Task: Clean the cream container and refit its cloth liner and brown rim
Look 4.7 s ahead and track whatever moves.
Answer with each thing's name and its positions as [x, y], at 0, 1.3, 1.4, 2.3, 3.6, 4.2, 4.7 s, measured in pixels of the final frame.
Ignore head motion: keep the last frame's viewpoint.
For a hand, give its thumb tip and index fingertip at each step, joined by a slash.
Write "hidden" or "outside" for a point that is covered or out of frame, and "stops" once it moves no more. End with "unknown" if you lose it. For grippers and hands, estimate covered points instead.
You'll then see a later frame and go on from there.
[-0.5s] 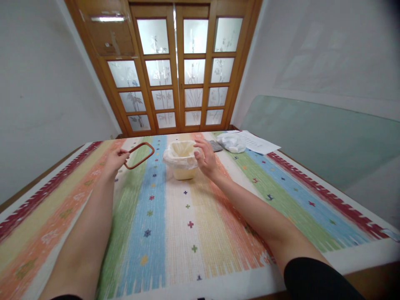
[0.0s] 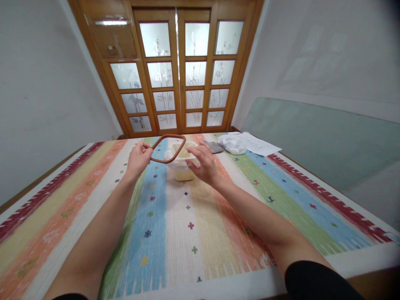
brown plastic rim: [168, 148] [198, 159] [193, 160] [175, 156] [185, 148] stops
left hand: [151, 152]/[150, 151] [176, 158]/[177, 161] [174, 157]/[177, 161] [163, 148]/[167, 151] [172, 157]/[172, 147] [172, 158]/[173, 150] [175, 160]/[174, 153]
right hand: [187, 160]/[185, 150] [189, 155]/[187, 157] [189, 155]/[188, 158] [194, 152]/[188, 145] [202, 152]/[194, 149] [200, 151]/[193, 151] [198, 151]/[196, 155]

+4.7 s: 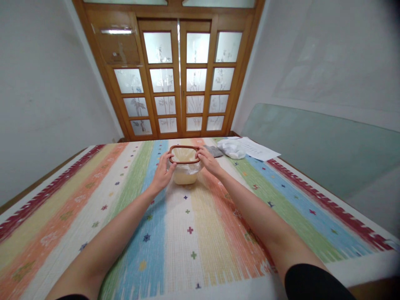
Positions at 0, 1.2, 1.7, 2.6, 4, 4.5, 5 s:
brown plastic rim: [185, 154] [184, 161] [181, 165] [193, 173] [189, 166] [191, 168] [193, 172]
left hand: [176, 163]/[175, 156] [184, 178]/[168, 150] [181, 181]/[169, 157] [187, 185]/[183, 167] [184, 181]/[176, 160] stops
right hand: [198, 155]/[196, 159] [197, 164]/[196, 163] [190, 165]/[184, 166] [183, 182]/[183, 185] [180, 168]/[178, 173] [185, 181]/[185, 184] [185, 184]/[185, 186]

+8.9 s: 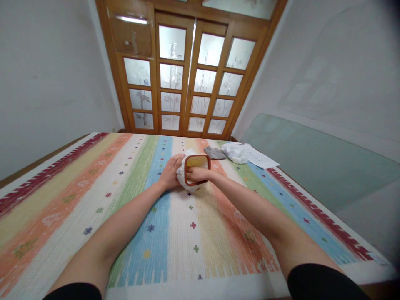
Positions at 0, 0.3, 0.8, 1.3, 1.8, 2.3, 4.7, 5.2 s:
brown plastic rim: [198, 169] [195, 168] [187, 158] [197, 154] [193, 164] [193, 164] [193, 162] [182, 151]
cream container with white liner: [193, 171] [191, 170] [184, 164] [189, 164] [188, 168] [187, 168] [187, 166] [181, 162]
left hand: [186, 178]/[185, 157] [185, 177]/[183, 156] [185, 173]/[176, 153] [186, 174]/[178, 154] [184, 175]/[181, 157] [183, 176]/[180, 159] stops

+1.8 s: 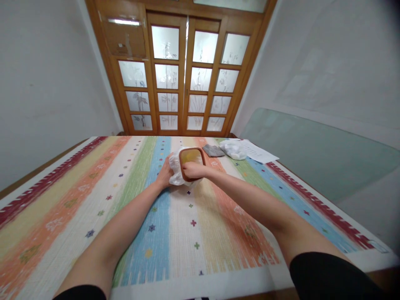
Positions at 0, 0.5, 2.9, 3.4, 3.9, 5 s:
brown plastic rim: [192, 163] [191, 163] [191, 161] [181, 151] [190, 150] [199, 146]
cream container with white liner: [186, 167] [186, 167] [186, 165] [180, 162] [189, 161] [198, 157]
left hand: [183, 174]/[180, 157] [182, 175]/[179, 158] [183, 175]/[179, 158] [181, 171]/[178, 161] [179, 166]/[178, 166] [187, 158]/[188, 155]

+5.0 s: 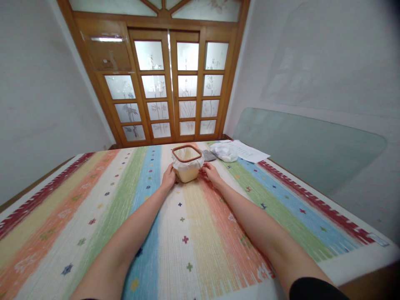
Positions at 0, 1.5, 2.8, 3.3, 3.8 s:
brown plastic rim: [187, 153] [182, 163] [180, 164] [181, 165] hidden
cream container with white liner: [187, 165] [182, 175] [180, 176] [182, 176] hidden
left hand: [175, 167]/[177, 164] [169, 162]/[173, 154] [160, 160]/[169, 155] [164, 162]/[168, 154] [158, 163]/[162, 154]
right hand: [201, 167]/[201, 166] [189, 156]/[184, 154] [196, 157]/[187, 157] [196, 156]/[189, 151] unknown

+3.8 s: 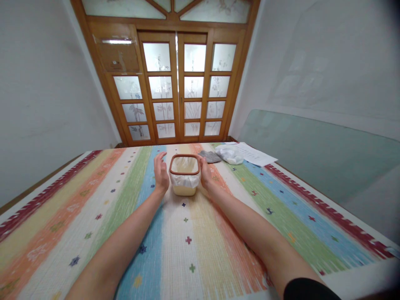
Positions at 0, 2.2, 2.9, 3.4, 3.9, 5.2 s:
left hand: [164, 162]/[167, 154] [163, 163]/[171, 158] [168, 165]/[173, 159] [166, 163]/[170, 157] unknown

